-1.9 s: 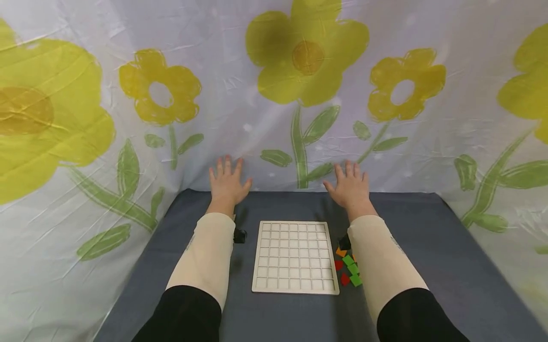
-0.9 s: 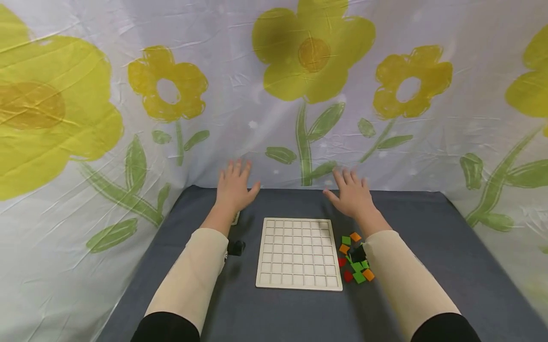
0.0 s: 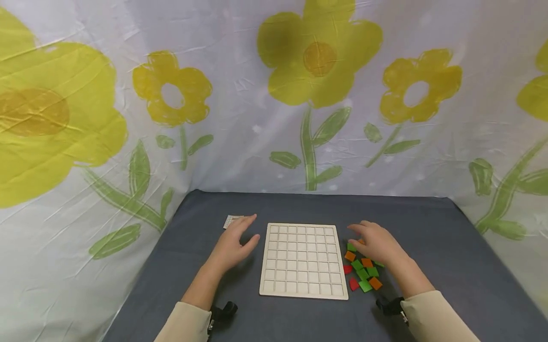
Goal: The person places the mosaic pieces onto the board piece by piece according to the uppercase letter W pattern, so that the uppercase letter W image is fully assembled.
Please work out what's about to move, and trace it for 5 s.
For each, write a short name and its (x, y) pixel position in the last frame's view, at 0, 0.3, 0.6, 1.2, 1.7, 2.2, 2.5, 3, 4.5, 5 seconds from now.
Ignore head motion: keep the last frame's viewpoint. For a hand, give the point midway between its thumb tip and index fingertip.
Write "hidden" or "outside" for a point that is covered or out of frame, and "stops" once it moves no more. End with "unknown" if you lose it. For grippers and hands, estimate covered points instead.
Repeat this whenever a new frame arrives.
green square tile: (352, 247) (352, 247) (352, 247) (350, 245) (341, 239) (325, 238) (319, 241) (320, 246) stops
left hand: (252, 224) (253, 241) (257, 249) (259, 259) stops
right hand: (340, 234) (343, 245) (345, 246) (344, 246) (334, 240) (320, 238) (314, 242) (315, 246) (323, 243) (336, 247)

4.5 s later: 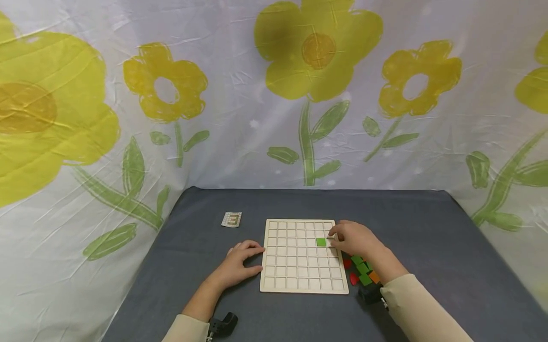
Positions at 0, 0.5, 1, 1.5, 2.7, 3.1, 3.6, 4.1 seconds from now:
orange square tile: hidden hidden (349, 249) (348, 249) (324, 248) (320, 251) stops
right hand: (322, 239) (335, 243) (343, 252) (344, 252) (321, 250) (316, 253) stops

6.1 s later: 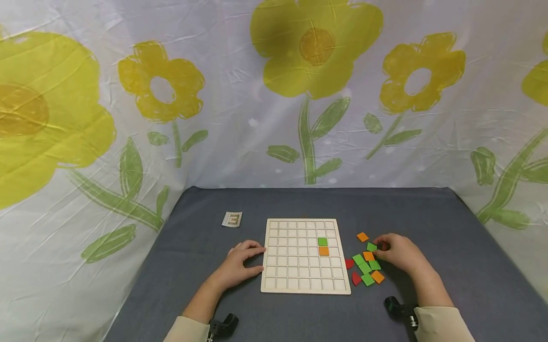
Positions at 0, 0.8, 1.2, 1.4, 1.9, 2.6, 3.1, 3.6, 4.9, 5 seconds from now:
green square tile: (372, 247) (364, 244) (346, 246) (338, 249) (324, 259) stops
right hand: (365, 247) (357, 244) (340, 246) (332, 249) (320, 259) (318, 261) (314, 261) (316, 261) (342, 262) (342, 262)

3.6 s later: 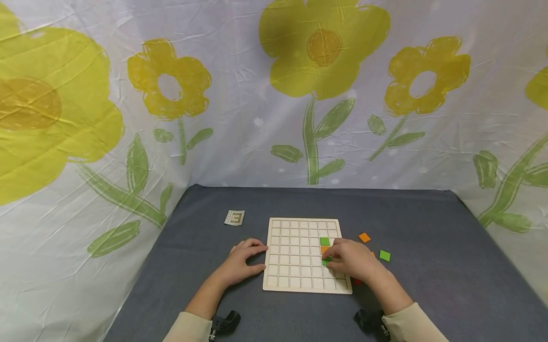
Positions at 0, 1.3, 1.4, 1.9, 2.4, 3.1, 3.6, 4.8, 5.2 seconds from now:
red quarter-circle tile: (351, 264) (351, 264) (351, 264) (352, 264) (355, 259) (332, 269) (328, 273) stops
right hand: (319, 261) (344, 262) (344, 262) (342, 265) (345, 260) (324, 268) (320, 273) (322, 271) (336, 263)

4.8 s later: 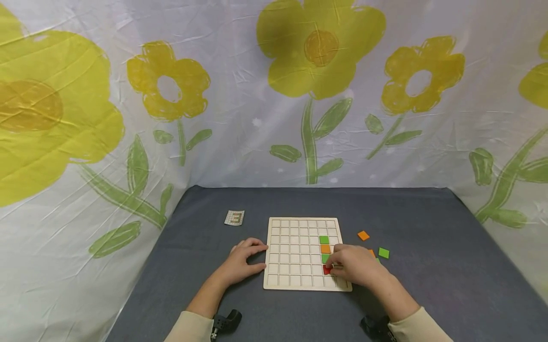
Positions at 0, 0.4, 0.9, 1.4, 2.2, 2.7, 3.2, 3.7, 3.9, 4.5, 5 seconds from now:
green square tile: (384, 253) (384, 253) (384, 253) (384, 253) (382, 253) (382, 252) (377, 247) (352, 249) (340, 251) (316, 267) (316, 270)
right hand: (322, 269) (336, 261) (362, 253) (379, 255) (379, 256) (378, 255) (371, 250) (348, 251) (337, 253) (315, 268) (313, 271)

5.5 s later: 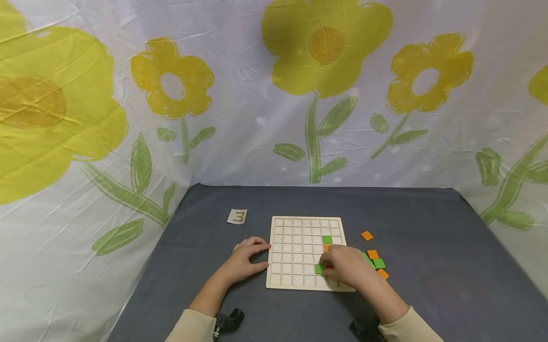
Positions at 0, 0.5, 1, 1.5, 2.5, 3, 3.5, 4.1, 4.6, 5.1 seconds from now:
orange square tile: (367, 236) (367, 236) (367, 236) (366, 236) (366, 235) (356, 234) (339, 241) (314, 260) (307, 269) (307, 271)
right hand: (315, 268) (323, 256) (340, 243) (360, 238) (364, 241) (354, 238) (337, 244) (314, 261) (307, 270) (304, 269)

